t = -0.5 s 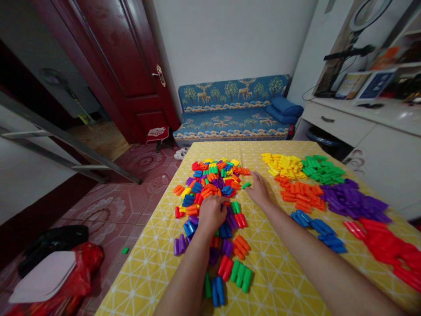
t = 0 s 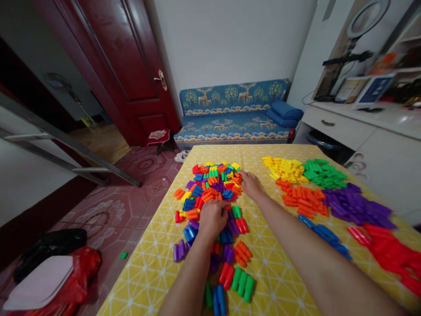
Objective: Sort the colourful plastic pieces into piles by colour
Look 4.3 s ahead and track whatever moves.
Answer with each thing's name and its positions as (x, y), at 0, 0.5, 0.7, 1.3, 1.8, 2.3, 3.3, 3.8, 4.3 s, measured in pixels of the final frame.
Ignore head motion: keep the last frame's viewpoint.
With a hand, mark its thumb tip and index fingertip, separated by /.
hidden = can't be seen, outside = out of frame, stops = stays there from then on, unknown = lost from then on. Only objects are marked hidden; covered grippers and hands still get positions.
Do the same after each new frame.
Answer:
green single-tube piece: (249, 200) (251, 214) (252, 219) (258, 236) stops
orange plastic piece: (245, 189) (243, 206) (247, 205) (275, 192) (315, 185) (316, 188) hidden hidden hidden
orange plastic piece: hidden hidden hidden (249, 230) (249, 230) (249, 230) (284, 197) (304, 189) hidden
right hand: (244, 182)/(237, 174) (244, 209)/(238, 199) (245, 210)/(243, 201) (274, 196)/(274, 198) (310, 186)/(315, 190) (312, 190)/(316, 187) (274, 200)/(277, 188) (297, 188)/(300, 179) (239, 218)/(230, 210)

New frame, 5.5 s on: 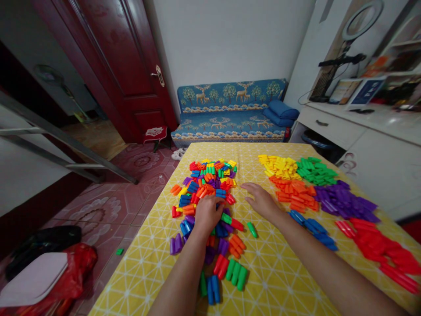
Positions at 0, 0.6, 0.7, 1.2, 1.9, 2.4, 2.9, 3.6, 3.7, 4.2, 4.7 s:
orange plastic piece: (232, 183) (236, 196) (241, 199) (291, 181) hidden hidden hidden hidden hidden hidden hidden
yellow single-tube piece: hidden hidden hidden (250, 209) (250, 208) (287, 165) hidden hidden hidden hidden hidden
green double-tube piece: (226, 219) (226, 219) (226, 219) (226, 219) (226, 219) (226, 219) (226, 219) (228, 202) (231, 204) (234, 209) (239, 209)
left hand: (223, 205)/(226, 203) (222, 205)/(225, 204) (223, 205)/(225, 204) (223, 205)/(226, 204) (223, 205)/(226, 204) (222, 205)/(225, 203) (223, 205)/(226, 204) (220, 201)/(223, 200) (220, 201)/(223, 201) (224, 210)/(225, 191) (228, 204)/(224, 200)
right hand: (248, 197)/(239, 186) (236, 198)/(231, 195) (240, 201)/(237, 194) (289, 180)/(289, 178) (255, 205)/(254, 202) (283, 169)/(284, 167) (246, 239)/(246, 210) (224, 212)/(221, 188) (228, 210)/(225, 192) (233, 213)/(232, 190) (230, 209)/(230, 193)

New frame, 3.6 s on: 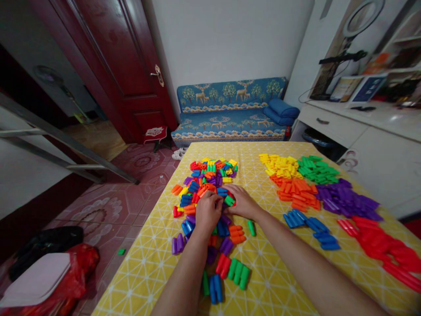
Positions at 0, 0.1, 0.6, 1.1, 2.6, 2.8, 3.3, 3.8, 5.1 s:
green double-tube piece: (230, 201) (232, 204) (235, 208) (240, 208) (237, 196) (235, 196) (225, 201) (222, 199) (228, 199)
red plastic piece: hidden hidden hidden (231, 199) (242, 202) (242, 204) (237, 204) (248, 199) (248, 199)
red plastic piece: hidden hidden hidden hidden (227, 198) (227, 202) (228, 205) (228, 208) hidden
blue ridged plastic piece: (222, 192) (224, 194) (228, 195) (224, 196) (236, 184) stops
left hand: (221, 200)/(224, 199) (221, 200)/(224, 200) (225, 209)/(226, 190) (230, 203)/(225, 199) (224, 201)/(227, 189) (226, 201)/(230, 195) (228, 204)/(231, 198) (221, 202)/(225, 189) (223, 203)/(226, 195)
right hand: (226, 211)/(222, 187) (230, 210)/(226, 191) (235, 213)/(233, 189) (232, 208)/(231, 192) (241, 201)/(241, 191) (241, 204)/(238, 193) (238, 205)/(234, 196) (229, 213)/(224, 198) (329, 259)/(322, 238)

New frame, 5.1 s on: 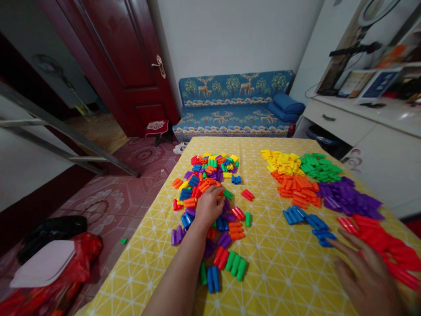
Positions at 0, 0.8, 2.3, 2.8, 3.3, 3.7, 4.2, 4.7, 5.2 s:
red plastic piece: (247, 195) hidden (277, 201) hidden hidden hidden hidden hidden hidden
red double-tube piece: (238, 213) (238, 213) (238, 213) (238, 213) (238, 213) (238, 209) (237, 203) stops
left hand: (223, 198)/(226, 189) (222, 199)/(229, 193) (223, 198)/(228, 195) (222, 199)/(228, 195) (223, 199)/(229, 196) (223, 193)/(228, 191) (174, 172)/(175, 171) (209, 182)/(205, 175) (175, 218)/(168, 203)
right hand: (326, 254)/(321, 235) (234, 201)/(231, 192) (280, 206)/(277, 199) unknown

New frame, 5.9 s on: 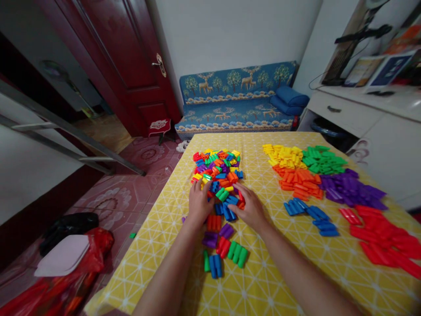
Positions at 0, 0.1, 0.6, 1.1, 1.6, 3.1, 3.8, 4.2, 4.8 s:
left hand: (212, 198)/(211, 182) (210, 197)/(212, 181) (230, 200)/(229, 188) (229, 187)/(227, 176) (231, 189)/(235, 185) (235, 178)/(235, 173) (241, 172)/(230, 162) stops
right hand: (230, 204)/(234, 185) (230, 206)/(231, 188) (235, 200)/(234, 189) (235, 201)/(231, 194) (236, 202)/(231, 199) (239, 210)/(237, 194) (193, 236)/(192, 213) (215, 218)/(210, 217) (212, 233)/(210, 228)

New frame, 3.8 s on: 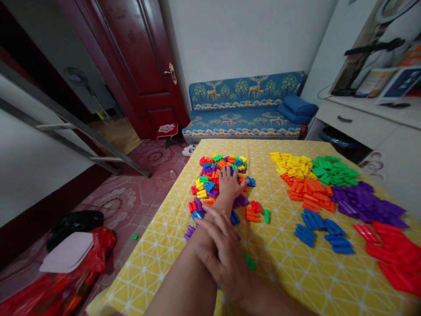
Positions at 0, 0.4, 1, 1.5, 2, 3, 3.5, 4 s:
blue ridged plastic piece: (251, 182) (251, 182) (251, 182) (249, 182) (251, 183) (320, 199) (331, 218) hidden
left hand: (248, 179)/(237, 169) (249, 181)/(237, 170) (248, 181)/(237, 171) (246, 181)/(237, 170) (245, 180)/(242, 171) (242, 190)/(240, 178) stops
right hand: (200, 242)/(199, 218) (222, 225)/(218, 223) (219, 240)/(218, 234) (248, 182)/(243, 176) (248, 185)/(245, 177) (326, 192)/(324, 192) (316, 210)/(319, 208) (305, 221)/(307, 219)

